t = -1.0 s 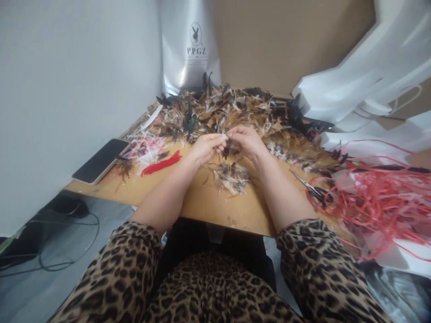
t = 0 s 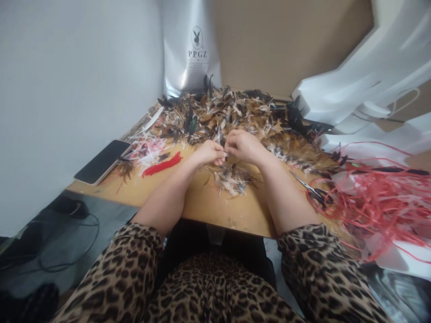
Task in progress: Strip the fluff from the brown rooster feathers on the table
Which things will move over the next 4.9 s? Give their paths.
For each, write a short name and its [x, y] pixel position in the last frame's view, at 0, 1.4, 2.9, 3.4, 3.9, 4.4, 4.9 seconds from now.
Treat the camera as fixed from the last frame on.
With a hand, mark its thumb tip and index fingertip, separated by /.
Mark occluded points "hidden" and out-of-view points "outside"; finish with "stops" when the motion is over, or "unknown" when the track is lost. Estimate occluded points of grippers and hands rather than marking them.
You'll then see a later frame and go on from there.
small bunch of brown feathers: [225, 154] [234, 153] [239, 148] [240, 149] [237, 155] stops
left hand: [227, 155]/[226, 160] [235, 145]/[233, 147] [240, 148]/[238, 150] [238, 152]/[240, 150] [238, 148]/[235, 147] [236, 146]/[229, 148] [238, 150]/[233, 151]
right hand: [229, 148]/[227, 152] [235, 147]/[236, 146] [239, 142]/[242, 139] [238, 147]/[241, 144] [238, 149]/[240, 146] stops

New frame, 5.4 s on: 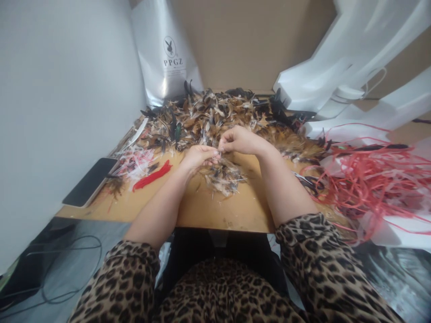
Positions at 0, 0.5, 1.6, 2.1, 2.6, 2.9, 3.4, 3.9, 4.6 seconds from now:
small bunch of brown feathers: [220, 158] [218, 154] [214, 150] [216, 150] [213, 149] [213, 149] [215, 146] [219, 144] [220, 146]
left hand: [220, 153]/[219, 153] [220, 151]/[219, 154] [216, 147]/[214, 146] [218, 149]/[215, 147] [212, 147]/[214, 143] [213, 145]/[212, 144] [214, 145]/[213, 146] [218, 149]/[215, 148] [220, 154]/[219, 154]
right hand: [222, 150]/[222, 151] [214, 144]/[215, 146] [217, 147]/[220, 148] [215, 146]/[214, 146] [215, 147]/[214, 147] [214, 145]/[214, 147] [219, 142]/[219, 143] [224, 139]/[223, 140] [224, 139]/[222, 141]

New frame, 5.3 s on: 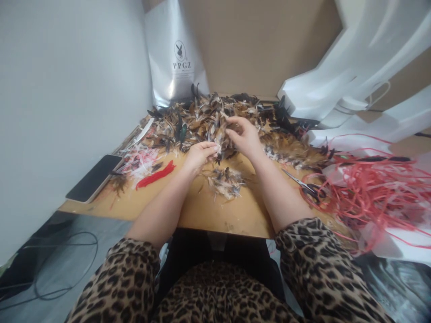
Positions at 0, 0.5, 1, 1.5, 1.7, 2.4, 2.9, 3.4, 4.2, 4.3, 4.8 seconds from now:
small bunch of brown feathers: [219, 144] [219, 144] [217, 143] [215, 142] [216, 141] [216, 141] [216, 138] stops
left hand: [220, 148]/[217, 147] [220, 144]/[216, 144] [216, 141]/[215, 143] [212, 142]/[209, 144] [207, 138]/[204, 139] [218, 143]/[213, 144] [219, 142]/[213, 142] [213, 140]/[211, 142] [213, 139]/[207, 141] [213, 138]/[208, 140] [218, 145]/[212, 146]
right hand: [229, 131]/[226, 126] [219, 142]/[221, 141] [218, 143]/[221, 141] [216, 148]/[220, 146] [218, 144]/[222, 144] [217, 146]/[221, 145] [217, 145]/[221, 143] [217, 142]/[220, 140] [213, 140]/[215, 145] stops

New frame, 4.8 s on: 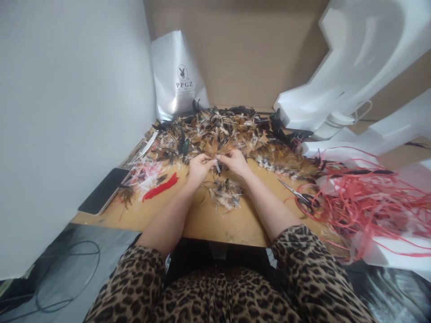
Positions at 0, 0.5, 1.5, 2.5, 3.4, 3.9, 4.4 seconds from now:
small bunch of brown feathers: [215, 153] [216, 152] [213, 154] [213, 155] [291, 160] [293, 172] hidden
left hand: [219, 160]/[213, 160] [219, 160]/[213, 160] [214, 156]/[210, 159] [213, 156]/[208, 161] [211, 154]/[212, 153] [209, 154]/[210, 153] [196, 147]/[197, 147]
right hand: [215, 157]/[216, 158] [215, 156]/[218, 158] [212, 160]/[215, 161] [213, 163]/[215, 163] [289, 165]/[287, 169] [294, 176]/[291, 178] [294, 166]/[293, 163]

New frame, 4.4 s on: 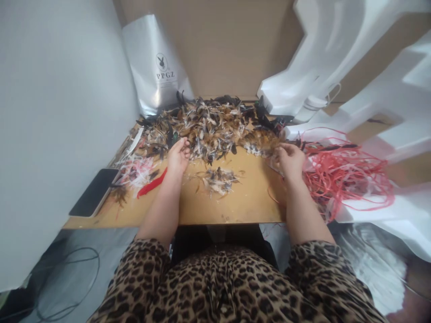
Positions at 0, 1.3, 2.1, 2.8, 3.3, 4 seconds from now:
thin white tie strip: hidden [199, 148] [222, 154] [298, 155] [335, 173] [229, 139]
left hand: [185, 139]/[186, 139] [186, 138]/[187, 146] [215, 161]/[216, 152] [194, 151]/[195, 151] [186, 144]/[187, 145] [219, 152]/[221, 156]
right hand: [278, 148]/[276, 146] [199, 163]/[202, 166] [225, 159]/[226, 161] [359, 136]/[351, 141] [403, 145]/[388, 147] [232, 135]/[229, 137]

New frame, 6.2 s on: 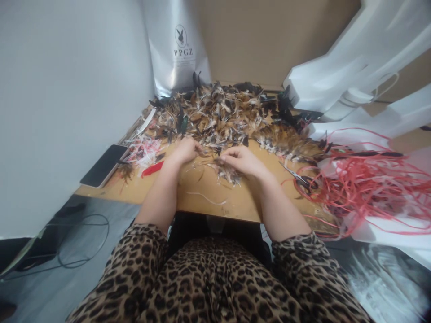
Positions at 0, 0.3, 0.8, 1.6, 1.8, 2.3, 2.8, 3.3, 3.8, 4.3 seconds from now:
brown feather with pale fluff: hidden hidden hidden [225, 131] [217, 134] [212, 139] [215, 141] [217, 143] [216, 136] [218, 137]
left hand: [196, 154]/[201, 149] [204, 133]/[200, 134] [204, 132]/[202, 133] [212, 139]/[211, 136] [215, 143]/[214, 143] [207, 137]/[204, 134] [206, 139]/[205, 138] [211, 145]/[212, 144] [211, 139]/[210, 139] [213, 141]/[215, 141]
right hand: [221, 158]/[221, 164] [223, 146]/[223, 151] [210, 142]/[213, 144] [221, 134]/[224, 138] [214, 137]/[216, 141] [217, 145]/[215, 144] [223, 143]/[220, 143] [222, 139]/[219, 140] [217, 136]/[219, 144] [216, 137]/[222, 141]

